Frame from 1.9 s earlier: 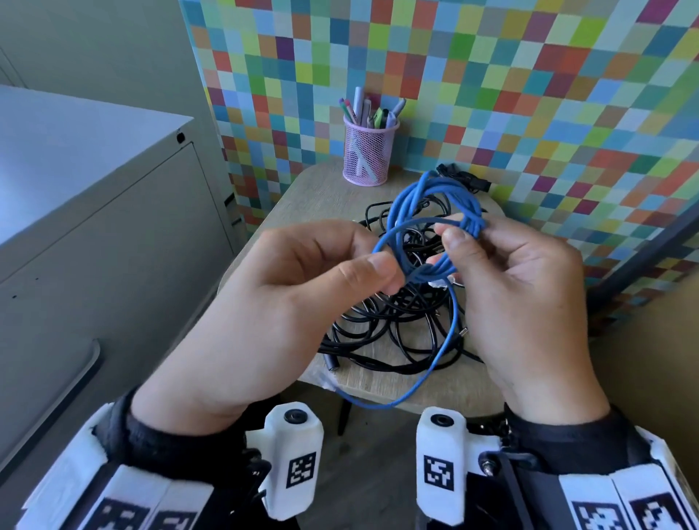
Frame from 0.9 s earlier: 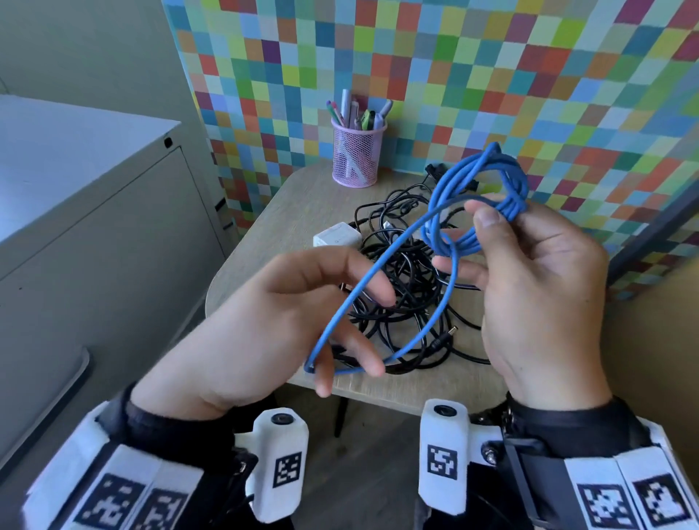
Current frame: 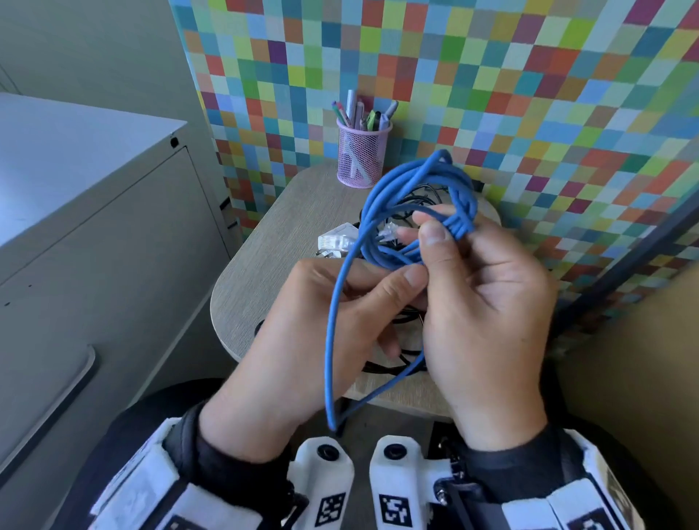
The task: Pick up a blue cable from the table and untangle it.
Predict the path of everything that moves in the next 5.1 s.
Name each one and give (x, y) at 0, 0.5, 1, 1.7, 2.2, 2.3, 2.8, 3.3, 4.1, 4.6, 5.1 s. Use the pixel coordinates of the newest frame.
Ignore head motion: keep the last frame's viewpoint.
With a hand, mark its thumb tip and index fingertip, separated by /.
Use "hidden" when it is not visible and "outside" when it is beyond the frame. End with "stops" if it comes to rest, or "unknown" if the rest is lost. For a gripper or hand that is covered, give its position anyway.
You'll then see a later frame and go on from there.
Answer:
blue ethernet cable: (415, 213) (426, 228) (427, 255) (407, 223) (429, 217) (430, 217) (444, 222) (331, 232) (254, 208) (307, 229) (343, 244)
right hand: (432, 229)/(410, 237) (443, 225)/(431, 238) (444, 234)/(428, 224) (437, 237)/(433, 278) (459, 237)/(442, 262) (459, 238)/(443, 263) (460, 220)/(447, 218) (340, 290)/(368, 191) (386, 269)/(371, 256) (369, 287)/(343, 274) (334, 321)/(319, 302)

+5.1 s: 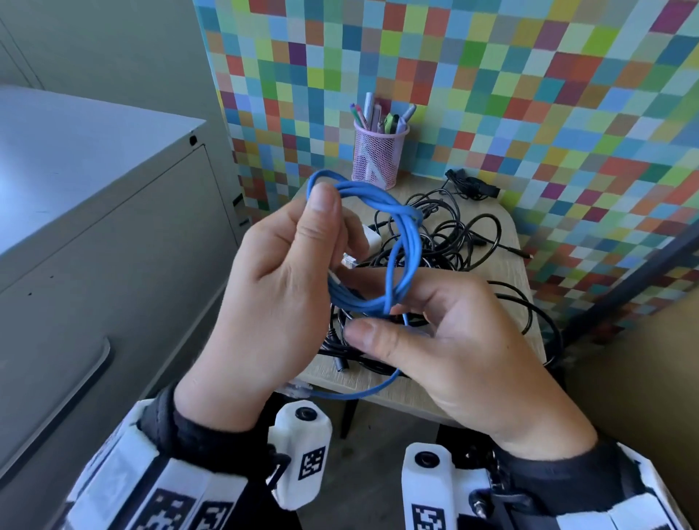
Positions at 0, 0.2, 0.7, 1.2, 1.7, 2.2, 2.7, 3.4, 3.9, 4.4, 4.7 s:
blue ethernet cable: (369, 246) (360, 233) (320, 218) (319, 223) (372, 254) (378, 255) (394, 239) (420, 225) (394, 237) (391, 232) (379, 243)
left hand: (328, 183)/(359, 267) (310, 180)/(349, 261) (255, 170)/(290, 247) (238, 172)/(283, 254) (309, 176)/(327, 270) (342, 195)/(329, 274) (348, 199)/(369, 261) (400, 270)/(373, 288) (379, 257)/(375, 229) (365, 249)/(362, 242) (359, 258)/(377, 226)
right hand: (357, 322)/(342, 302) (367, 297)/(349, 289) (391, 286)/(403, 262) (449, 242)/(438, 249) (387, 300)/(354, 298) (403, 289)/(393, 284) (418, 255)/(396, 274) (434, 266)/(416, 272) (407, 274)/(391, 278) (396, 262)/(394, 279) (392, 264)/(385, 281)

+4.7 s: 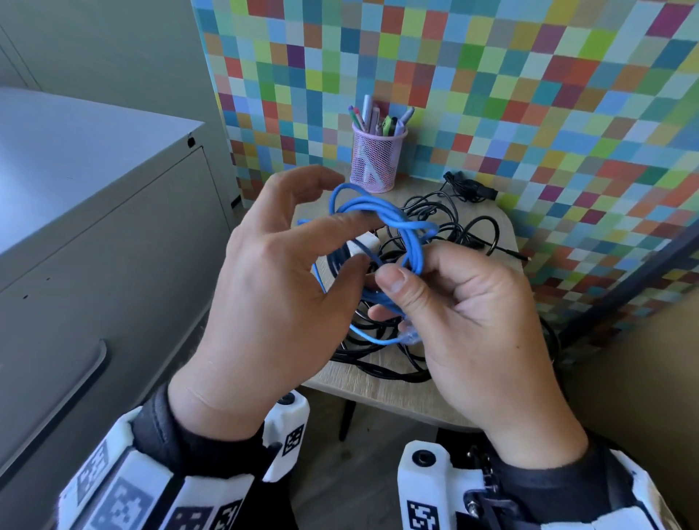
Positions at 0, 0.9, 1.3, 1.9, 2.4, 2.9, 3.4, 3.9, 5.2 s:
blue ethernet cable: (377, 246) (370, 261) (395, 242) (469, 222) (508, 213) (463, 220) (452, 229) (453, 230) (419, 226)
left hand: (357, 261)/(375, 229) (379, 287)/(355, 300) (403, 301)/(376, 314) (408, 271)/(383, 317) (391, 265)/(393, 280) (340, 246)/(341, 191) (338, 273)/(312, 147) (325, 211)/(329, 233) (387, 240)/(369, 278)
right hand: (390, 267)/(383, 285) (388, 271)/(394, 294) (400, 262)/(409, 301) (486, 223)/(482, 257) (522, 217)/(508, 255) (483, 226)/(479, 266) (468, 232)/(464, 269) (471, 231)/(469, 274) (440, 232)/(422, 266)

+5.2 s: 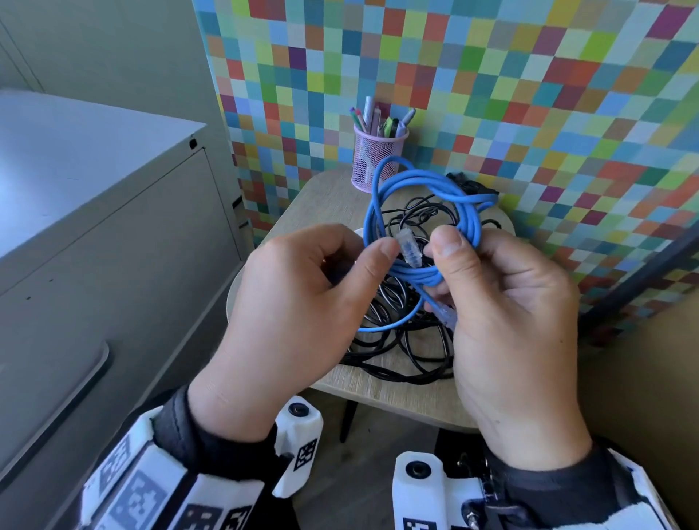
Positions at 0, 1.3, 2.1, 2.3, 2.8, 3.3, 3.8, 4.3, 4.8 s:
blue ethernet cable: (422, 227) (438, 218) (419, 226) (402, 237) (391, 243) (394, 258) (374, 253) (339, 254) (344, 255)
left hand: (390, 241)/(371, 279) (370, 267)/(390, 290) (353, 224)/(369, 221) (345, 219)/(339, 201) (345, 222)/(360, 210) (365, 232)/(388, 237) (353, 220)/(359, 260) (321, 211)/(334, 212) (330, 211)/(345, 223)
right hand: (442, 233)/(424, 267) (462, 228)/(440, 247) (436, 249)/(417, 276) (424, 257)/(404, 282) (408, 268)/(400, 302) (400, 266)/(426, 255) (387, 273)/(385, 238) (447, 257)/(464, 304) (395, 276)/(402, 257)

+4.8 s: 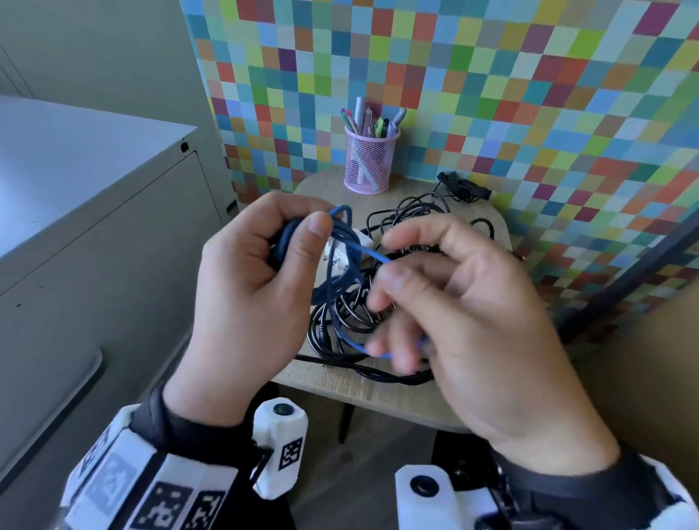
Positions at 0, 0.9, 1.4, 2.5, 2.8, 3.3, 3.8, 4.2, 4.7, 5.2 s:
blue ethernet cable: (331, 257) (348, 278) (346, 305) (367, 284) (369, 281) (365, 274) (341, 265) (346, 274) (351, 288) (357, 312)
left hand: (315, 213)/(331, 225) (329, 223)/(362, 229) (326, 225)/(348, 269) (337, 213)/(346, 245) (339, 219)/(350, 238) (374, 238)/(329, 252) (311, 216)/(333, 242) (316, 216)/(331, 245) (308, 262)/(335, 266) (344, 241)/(368, 276)
right hand: (382, 277)/(388, 258) (414, 289)/(390, 277) (393, 271)/(384, 263) (395, 281)/(372, 236) (356, 290)/(371, 235) (412, 249)/(419, 211) (434, 261)/(412, 238) (401, 296)/(371, 242) (400, 281)/(379, 251) (399, 277)/(389, 263)

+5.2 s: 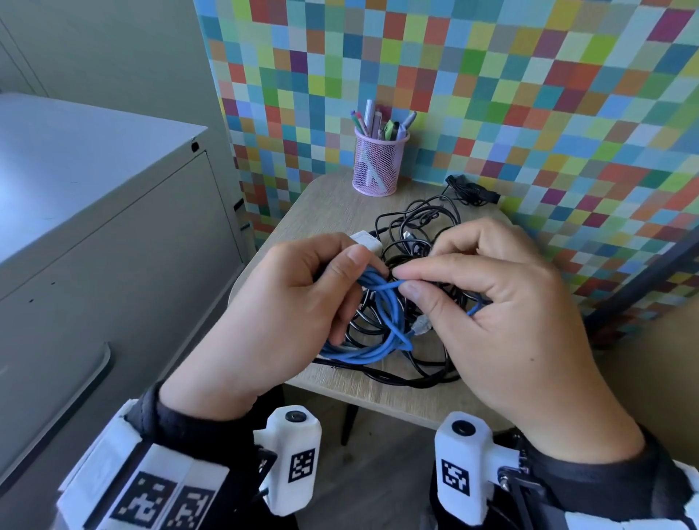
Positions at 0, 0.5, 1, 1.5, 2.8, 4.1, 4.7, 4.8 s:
blue ethernet cable: (369, 315) (370, 306) (362, 298) (363, 296) (369, 299) (375, 299) (385, 309) (381, 308)
left hand: (357, 243)/(380, 278) (400, 269)/(390, 287) (380, 253)/(366, 280) (368, 245)/(362, 272) (370, 245)/(366, 268) (387, 251)/(391, 262) (398, 263)/(404, 274) (394, 259)/(402, 273)
right hand: (412, 280)/(402, 266) (451, 259)/(446, 234) (475, 227)/(480, 217) (469, 229)/(453, 217) (409, 285)/(397, 263) (389, 289)/(399, 284) (395, 300)/(393, 262) (408, 301)/(395, 260)

